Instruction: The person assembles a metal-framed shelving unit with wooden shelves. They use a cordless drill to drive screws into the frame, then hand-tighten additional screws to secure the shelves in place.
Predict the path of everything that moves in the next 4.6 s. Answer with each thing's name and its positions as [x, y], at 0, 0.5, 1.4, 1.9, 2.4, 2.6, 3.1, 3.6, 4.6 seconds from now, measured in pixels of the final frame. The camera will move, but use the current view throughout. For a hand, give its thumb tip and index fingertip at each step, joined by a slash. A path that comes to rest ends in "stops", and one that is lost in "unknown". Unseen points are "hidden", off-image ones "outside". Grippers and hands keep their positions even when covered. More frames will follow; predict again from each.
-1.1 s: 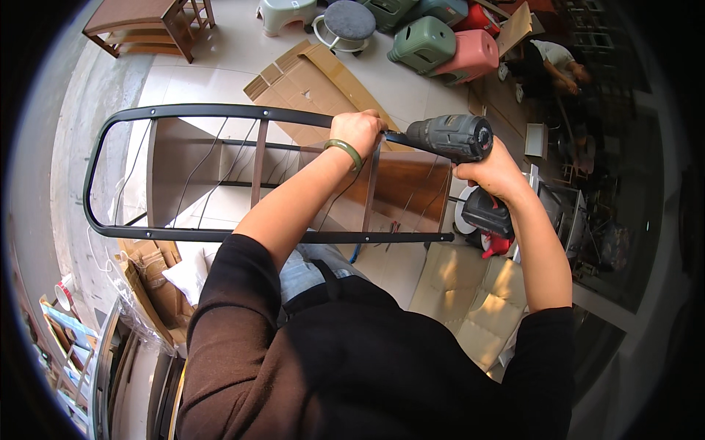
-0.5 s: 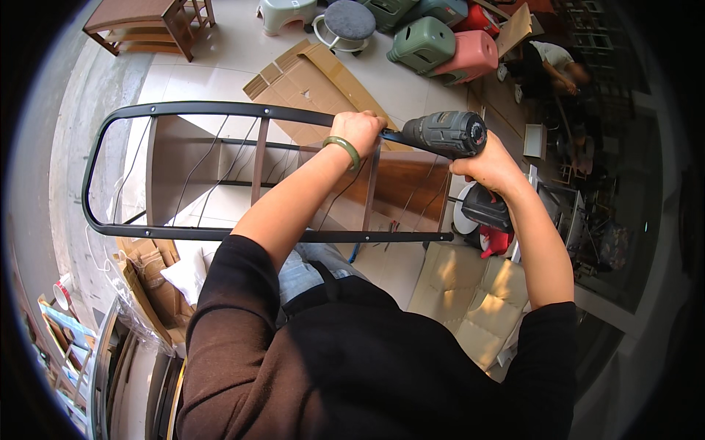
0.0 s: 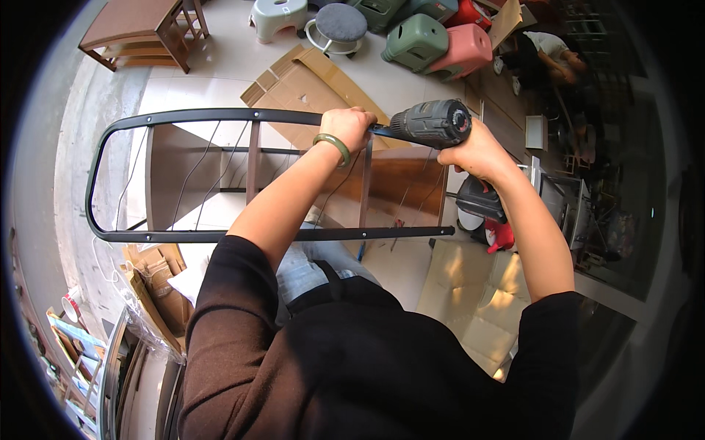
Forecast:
cordless drill: [438, 130] [394, 107] [498, 164] [496, 233] [473, 277] [459, 297] [442, 308] [433, 294] [382, 260]
left hand: [367, 135]/[371, 124] [350, 131]/[345, 121] [428, 146]/[433, 137] [434, 143]/[429, 137] [425, 229]/[433, 223] [405, 258]/[410, 256] [420, 252]/[397, 249] [430, 270]/[428, 270] [355, 249]/[350, 249]
right hand: [444, 157]/[441, 139] [429, 138]/[422, 122] [504, 185]/[503, 175] [494, 249]/[497, 234] [460, 288]/[466, 276] [446, 300]/[450, 296] [432, 311]/[435, 308] [420, 308]/[428, 293] [373, 267]/[379, 270]

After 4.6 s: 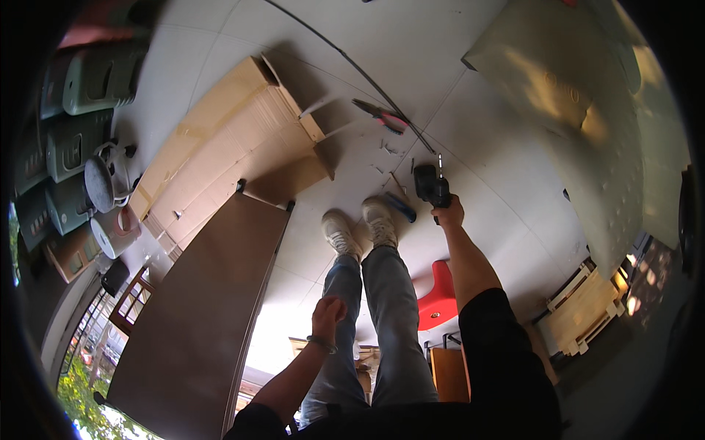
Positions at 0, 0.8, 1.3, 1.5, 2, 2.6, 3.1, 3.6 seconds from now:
cordless drill: [434, 187] [427, 212] [427, 212] [427, 212] [427, 212] [427, 212] [427, 212] hidden
metal-framed shelving unit with wooden shelves: [198, 319] [198, 319] [198, 319] [220, 339] [221, 358] [206, 405] [211, 392] [217, 407]
left hand: [337, 300]/[339, 296] [319, 370]/[319, 365] [254, 408]/[253, 397] [237, 426]/[234, 416] outside outside outside outside
right hand: [432, 209]/[446, 196] [375, 260]/[372, 239] [159, 424]/[143, 415] [167, 404]/[151, 397] [157, 401]/[151, 397] [158, 430]/[154, 428] [173, 406]/[172, 402] outside

